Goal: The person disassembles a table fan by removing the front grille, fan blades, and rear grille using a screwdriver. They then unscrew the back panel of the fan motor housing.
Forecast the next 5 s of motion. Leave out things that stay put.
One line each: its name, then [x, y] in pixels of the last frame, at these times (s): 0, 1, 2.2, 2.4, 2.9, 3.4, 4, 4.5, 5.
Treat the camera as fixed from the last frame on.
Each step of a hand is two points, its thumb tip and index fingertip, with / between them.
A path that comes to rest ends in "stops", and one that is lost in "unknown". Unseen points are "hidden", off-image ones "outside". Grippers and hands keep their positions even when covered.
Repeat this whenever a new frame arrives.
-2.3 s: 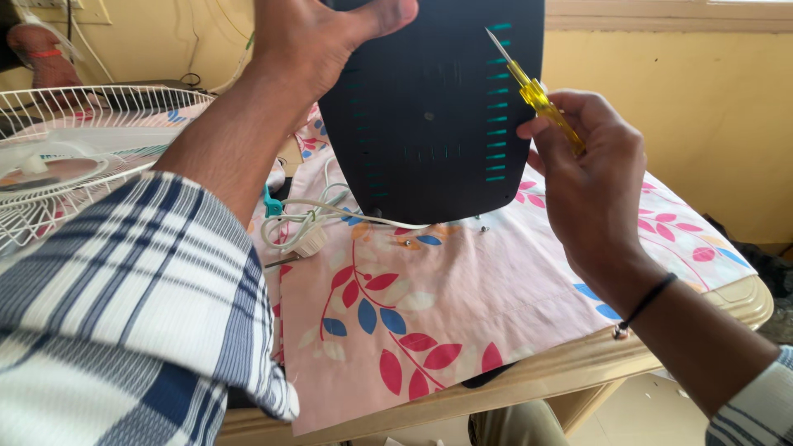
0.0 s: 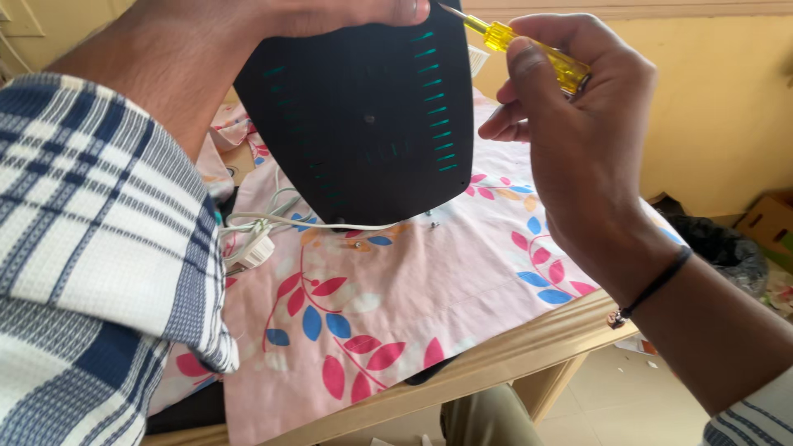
yellow-handled screwdriver: [511, 42] [536, 49] [538, 8] [533, 11] outside outside outside outside outside
table fan body with black base: hidden [386, 106] [386, 120] [386, 120] [388, 118] [388, 118] [389, 119] [392, 119] [398, 118]
right hand: [518, 42]/[503, 37] [539, 54]/[534, 48] outside/[531, 3] [558, 6]/[531, 12] outside outside outside outside outside

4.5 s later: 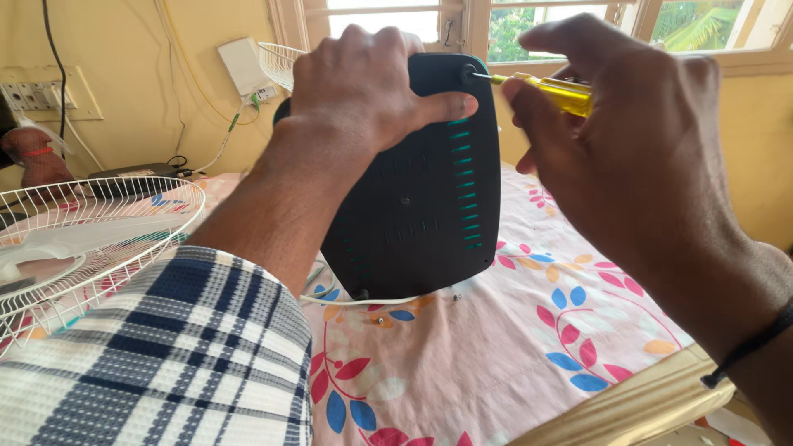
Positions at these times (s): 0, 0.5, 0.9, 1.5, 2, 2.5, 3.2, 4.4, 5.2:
yellow-handled screwdriver: [533, 84] [538, 92] [531, 98] [531, 99] [532, 101] [531, 97] [525, 103] [521, 106] [529, 111]
left hand: [473, 112]/[408, 56] [482, 113]/[416, 47] [473, 110]/[411, 50] [471, 110]/[401, 59] [422, 136]/[391, 54] [429, 116]/[393, 55] [434, 114]/[397, 51] [435, 112]/[397, 46] [444, 84]/[378, 44]
right hand: [507, 87]/[523, 49] [529, 99]/[527, 79] [534, 107]/[515, 79] [524, 101]/[533, 90] [524, 101]/[523, 99] [527, 90]/[531, 97] [512, 98]/[541, 104] [519, 116]/[508, 95] [535, 140]/[550, 92]

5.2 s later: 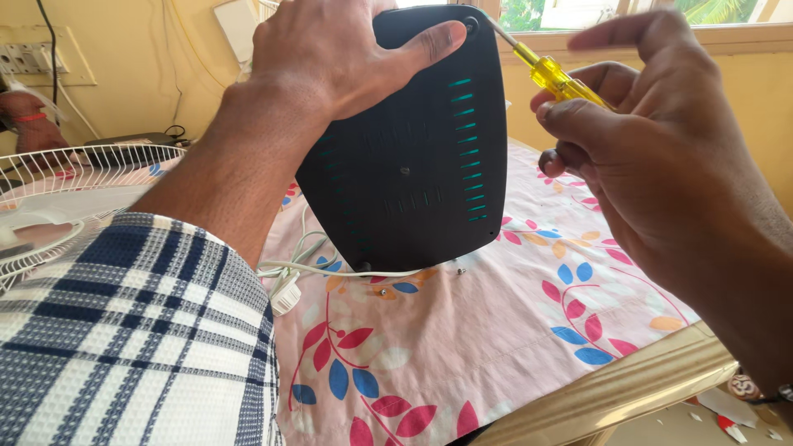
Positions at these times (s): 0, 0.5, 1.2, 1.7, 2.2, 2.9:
yellow-handled screwdriver: [548, 74] [557, 62] [559, 60] [557, 68] [541, 58] [542, 77]
left hand: [455, 46]/[384, 3] [459, 49]/[373, 4] [465, 56]/[379, 8] [469, 56]/[384, 8] [456, 52]/[385, 17] [466, 64]/[396, 18]
right hand: [552, 106]/[571, 54] [569, 55]/[565, 72] [568, 45]/[558, 59] [563, 54]/[560, 59] [556, 64]/[549, 58] [548, 81]/[548, 76]

